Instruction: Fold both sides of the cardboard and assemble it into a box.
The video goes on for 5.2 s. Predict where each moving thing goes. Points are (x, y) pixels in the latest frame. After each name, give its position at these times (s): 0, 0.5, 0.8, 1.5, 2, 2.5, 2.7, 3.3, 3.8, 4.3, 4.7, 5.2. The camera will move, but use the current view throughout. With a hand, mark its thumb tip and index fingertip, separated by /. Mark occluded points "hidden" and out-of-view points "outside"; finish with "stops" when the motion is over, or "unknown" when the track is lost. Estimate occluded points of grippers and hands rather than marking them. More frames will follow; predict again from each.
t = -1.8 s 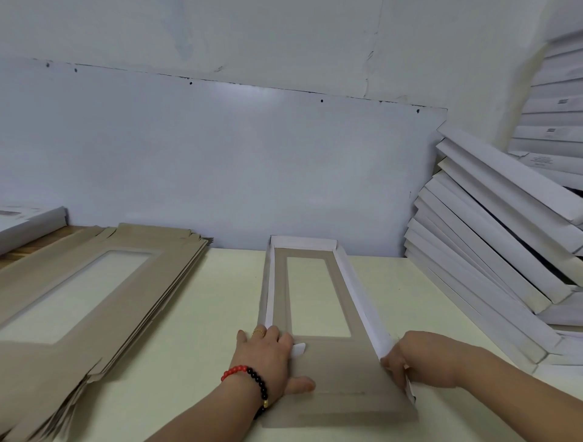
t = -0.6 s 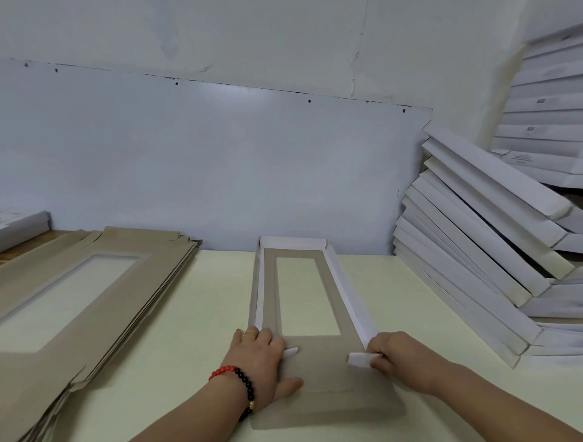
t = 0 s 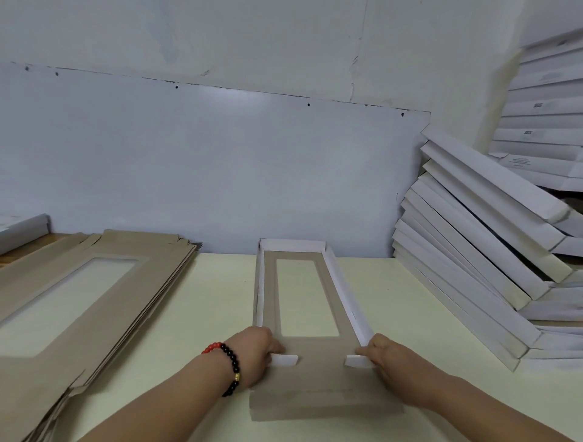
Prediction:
left hand: (267, 352)/(284, 349) (275, 343)/(279, 344) (271, 346)/(282, 337) (273, 346)/(278, 349) (262, 336)/(272, 340) (262, 340)/(272, 343) (258, 342)/(274, 341) (261, 345)/(265, 349) (262, 355)/(259, 352) (262, 337)/(263, 331) (266, 344)/(271, 359) (287, 351)/(290, 355)
right hand: (381, 358)/(352, 350) (369, 365)/(351, 353) (373, 353)/(373, 362) (406, 415)/(369, 378) (399, 416)/(369, 378) (383, 389)/(358, 357) (392, 417)/(371, 382) (378, 369)/(370, 351) (374, 365)/(375, 362) (368, 355)/(368, 343) (367, 356)/(365, 367) (349, 389)/(353, 381)

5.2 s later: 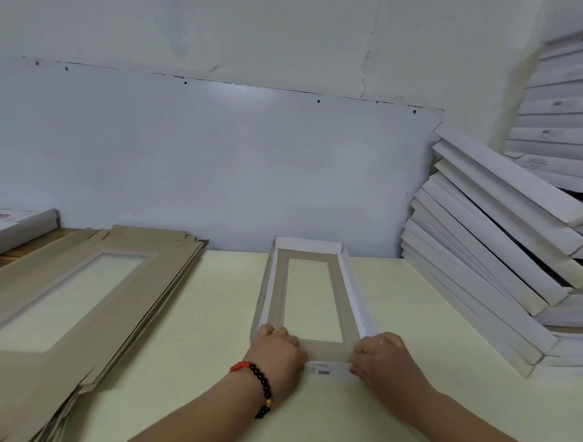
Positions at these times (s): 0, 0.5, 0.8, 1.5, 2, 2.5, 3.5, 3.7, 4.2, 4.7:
white and brown cardboard box with window: (312, 302) (311, 302) (314, 304) (315, 304) (314, 304) (315, 303) (327, 308) stops
left hand: (296, 351)/(299, 355) (282, 353)/(283, 364) (275, 359)/(270, 361) (265, 359)/(260, 365) (261, 357)/(257, 362) (260, 357)/(267, 357) (264, 366)/(283, 348) (270, 365)/(282, 349) (271, 366)/(270, 371) (266, 366)/(272, 369)
right hand: (358, 392)/(362, 384) (356, 405)/(366, 390) (350, 367)/(369, 375) (375, 407)/(387, 395) (372, 376)/(384, 378) (372, 372)/(367, 370) (289, 363)/(285, 361) (290, 364)/(282, 361) (284, 366)/(300, 377) (287, 330)/(283, 339)

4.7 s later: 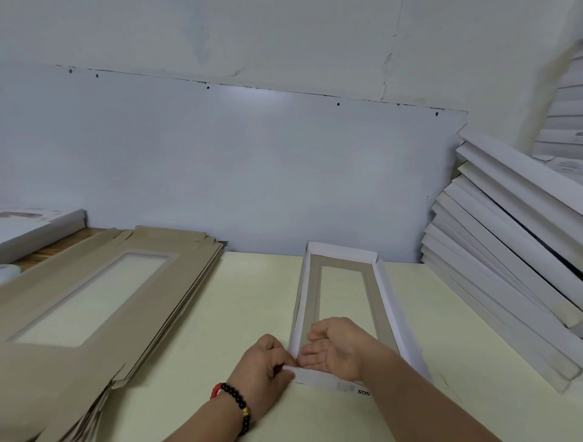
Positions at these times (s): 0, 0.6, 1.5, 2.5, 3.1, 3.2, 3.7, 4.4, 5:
white and brown cardboard box with window: (347, 312) (348, 311) (347, 312) (321, 303) stops
left hand: (288, 369)/(295, 372) (288, 369)/(296, 366) (289, 366)/(297, 366) (313, 375)/(320, 371) (314, 374)/(329, 367) (312, 374)/(330, 366) (311, 374)/(330, 366) (312, 374)/(333, 366) (309, 374)/(327, 364)
right hand: (309, 333)/(304, 342) (301, 341)/(291, 337) (297, 351)/(288, 334) (329, 390)/(347, 403) (351, 371)/(336, 375) (352, 372)/(337, 378) stops

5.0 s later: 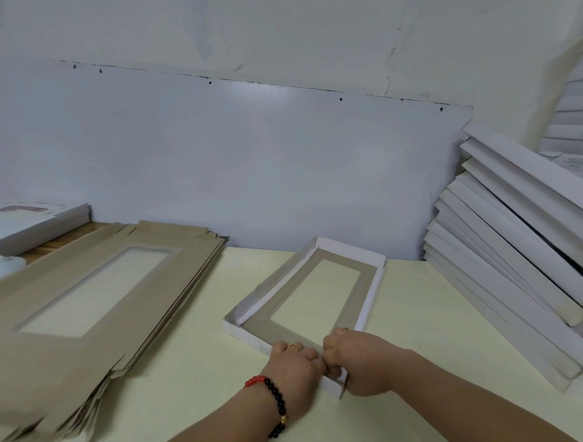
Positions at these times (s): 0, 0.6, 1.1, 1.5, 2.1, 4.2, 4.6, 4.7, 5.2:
left hand: (306, 368)/(325, 359) (309, 370)/(328, 356) (307, 367)/(322, 358) (307, 366)/(326, 356) (327, 366)/(331, 371) (337, 357)/(328, 356) unknown
right hand: (349, 370)/(338, 373) (349, 367)/(333, 374) (349, 366)/(336, 372) (348, 364)/(332, 369) (344, 368)/(336, 371) (343, 366)/(344, 353) (353, 361)/(347, 335) (350, 359)/(344, 331) (341, 377)/(340, 341)

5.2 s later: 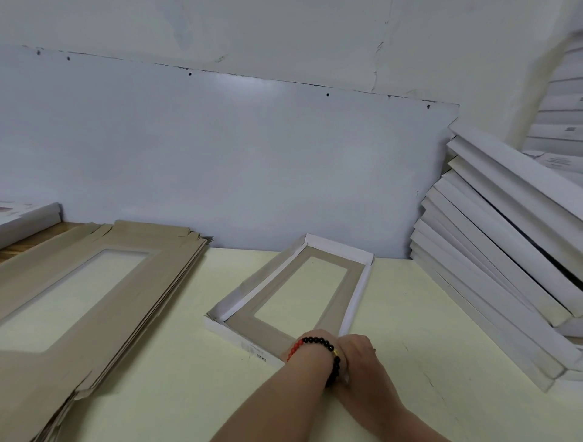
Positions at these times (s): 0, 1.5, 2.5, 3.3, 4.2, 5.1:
white and brown cardboard box with window: (303, 298) (309, 302) (323, 300) (320, 290) (309, 291) (331, 255)
left hand: (322, 349)/(314, 353) (248, 356)/(252, 358) (277, 332)/(264, 354) (294, 349)/(291, 351) (290, 341)/(297, 359) (296, 331)/(295, 326)
right hand: (327, 385)/(326, 347) (366, 419)/(366, 402) (375, 362)/(385, 351) (369, 336)/(405, 323) (370, 359)/(368, 356) (390, 371)/(393, 366)

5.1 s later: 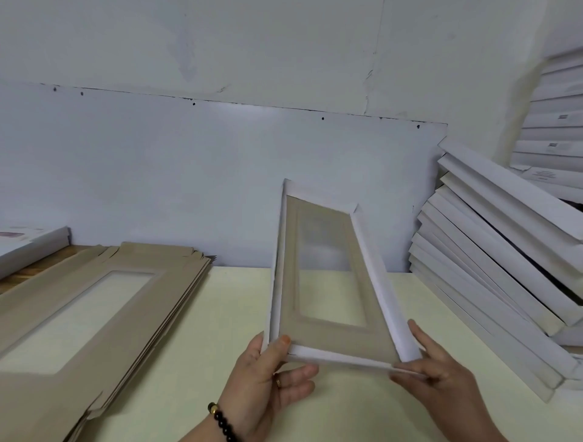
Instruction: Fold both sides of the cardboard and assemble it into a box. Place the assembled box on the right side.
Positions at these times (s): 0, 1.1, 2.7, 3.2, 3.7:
white and brown cardboard box with window: (330, 272) hidden hidden hidden (520, 175)

